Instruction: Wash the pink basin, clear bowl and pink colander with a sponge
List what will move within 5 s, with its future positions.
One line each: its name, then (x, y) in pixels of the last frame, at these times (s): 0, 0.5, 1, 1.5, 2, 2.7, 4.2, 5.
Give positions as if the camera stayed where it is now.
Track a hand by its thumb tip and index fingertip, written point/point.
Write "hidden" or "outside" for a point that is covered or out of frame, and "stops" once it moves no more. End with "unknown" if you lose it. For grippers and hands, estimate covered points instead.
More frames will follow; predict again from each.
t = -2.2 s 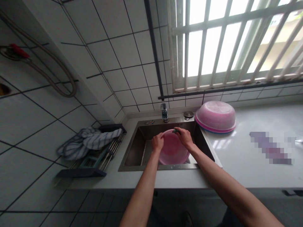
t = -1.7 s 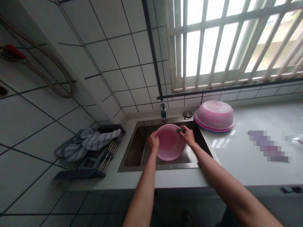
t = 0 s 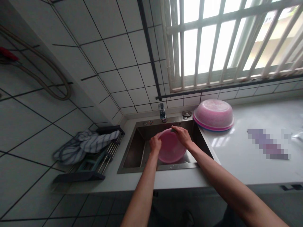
pink colander: (171, 146) (172, 146) (167, 140) (170, 143) (170, 151) (167, 146) stops
green sponge cloth: (173, 130) (174, 130) (179, 129) (180, 129) (168, 138) (176, 131) (174, 135) (170, 136)
left hand: (160, 137)/(162, 132) (159, 137)/(161, 134) (153, 135)/(153, 134) (156, 130)/(156, 134) (159, 135)/(158, 137) (160, 139)/(160, 135) (165, 135)/(166, 135) (163, 132)/(164, 134)
right hand: (175, 132)/(170, 127) (176, 131)/(171, 127) (180, 130)/(178, 128) (179, 131)/(177, 128) (168, 140)/(163, 137) (178, 126)/(176, 124) (173, 128)/(171, 126) (177, 127)/(176, 127)

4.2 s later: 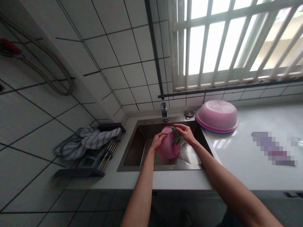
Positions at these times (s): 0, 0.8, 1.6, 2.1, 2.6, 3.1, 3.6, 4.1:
green sponge cloth: (176, 135) (172, 136) (171, 138) (175, 137) (187, 124) (170, 135) (169, 133) (171, 133)
left hand: (167, 135)/(168, 135) (164, 131)/(165, 133) (159, 130)/(160, 130) (163, 132)/(165, 133) (160, 130)/(161, 131) (163, 129)/(164, 135) stops
right hand: (175, 128)/(173, 126) (179, 127)/(178, 126) (174, 133)/(174, 138) (177, 131)/(176, 130) (184, 125)/(183, 124) (168, 142)/(160, 137) (167, 142)/(160, 135) (168, 139)/(162, 133)

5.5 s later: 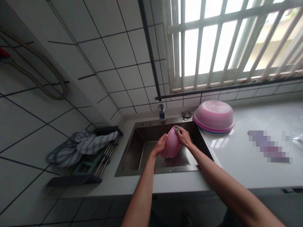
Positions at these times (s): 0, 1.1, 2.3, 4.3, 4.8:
pink colander: (171, 143) (170, 145) (170, 141) (169, 141) (169, 137)
green sponge cloth: (177, 130) (170, 134) (178, 132) (171, 134) (182, 131)
left hand: (169, 136)/(171, 139) (161, 134)/(163, 135) (157, 130)/(160, 137) (153, 130)/(163, 135) (154, 130)/(156, 140)
right hand: (177, 130)/(175, 127) (170, 137)/(166, 132) (179, 128)/(176, 125) (163, 145)/(157, 141) (183, 127)/(180, 129)

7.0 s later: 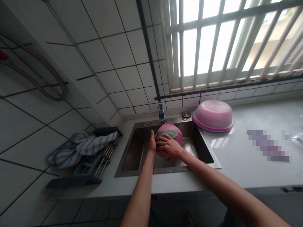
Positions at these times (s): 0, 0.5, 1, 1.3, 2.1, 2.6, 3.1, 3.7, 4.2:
pink colander: (172, 143) (173, 144) (173, 155) (170, 151) (169, 145) (176, 143) (168, 152) (167, 145) (169, 142)
green sponge cloth: (167, 136) (181, 131) (166, 141) (169, 137) (168, 134) (178, 129) (164, 139) (166, 136) (175, 131)
right hand: (161, 152)/(157, 151) (181, 129)/(177, 128) (168, 145)/(162, 145) (166, 144)/(161, 142) (169, 137)/(164, 134) (179, 130)/(175, 129) (164, 145)/(158, 143) (163, 147)/(156, 144) (176, 130)/(171, 127)

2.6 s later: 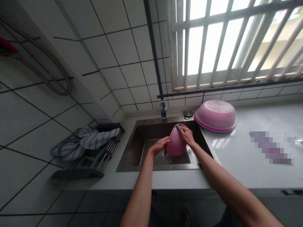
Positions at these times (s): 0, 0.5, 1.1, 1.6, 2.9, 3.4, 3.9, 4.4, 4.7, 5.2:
pink colander: (176, 141) (168, 150) (168, 143) (169, 140) (177, 149) (174, 146) (170, 142) (172, 144) (171, 145) (169, 146)
green sponge cloth: (179, 127) (165, 136) (167, 133) (176, 129) (174, 133) (168, 135) (178, 132) (176, 135) (172, 134) (168, 139)
left hand: (172, 142)/(173, 141) (161, 131)/(166, 134) (159, 130)/(161, 132) (159, 130)/(162, 132) (167, 138)/(169, 137) unknown
right hand: (180, 128)/(176, 127) (165, 143)/(159, 140) (164, 144)/(157, 141) (177, 128)/(172, 125) (174, 132)/(171, 133) (164, 146)/(158, 145) (179, 128)/(175, 127) (176, 131)/(171, 128) (174, 134)/(169, 131) (168, 139)/(162, 137)

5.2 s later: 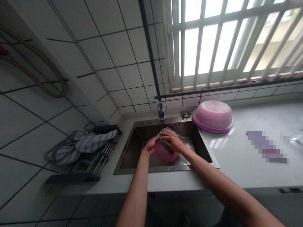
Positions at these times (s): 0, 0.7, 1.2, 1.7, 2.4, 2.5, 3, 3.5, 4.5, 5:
pink colander: (167, 148) (167, 146) (166, 145) (167, 144) (167, 140) (167, 144) (166, 140) (165, 144) (167, 151) (166, 147)
green sponge cloth: (166, 141) (169, 140) (164, 135) (166, 134) (174, 133) (166, 134) (178, 134) (165, 135) (163, 138) (174, 137)
left hand: (160, 134)/(162, 136) (158, 132)/(162, 138) (156, 131)/(161, 136) (157, 131)/(161, 136) (155, 131)/(159, 138) (156, 130)/(159, 139) (153, 131)/(157, 139) (156, 130)/(159, 139) (162, 134)/(164, 134) (158, 132)/(162, 137)
right hand: (166, 141)/(159, 139) (170, 134)/(165, 132) (165, 141)/(158, 138) (165, 140)/(159, 137) (174, 130)/(170, 127) (167, 138)/(161, 134) (179, 129)/(176, 129) (166, 139)/(160, 134) (165, 142)/(159, 139) (173, 133)/(170, 129)

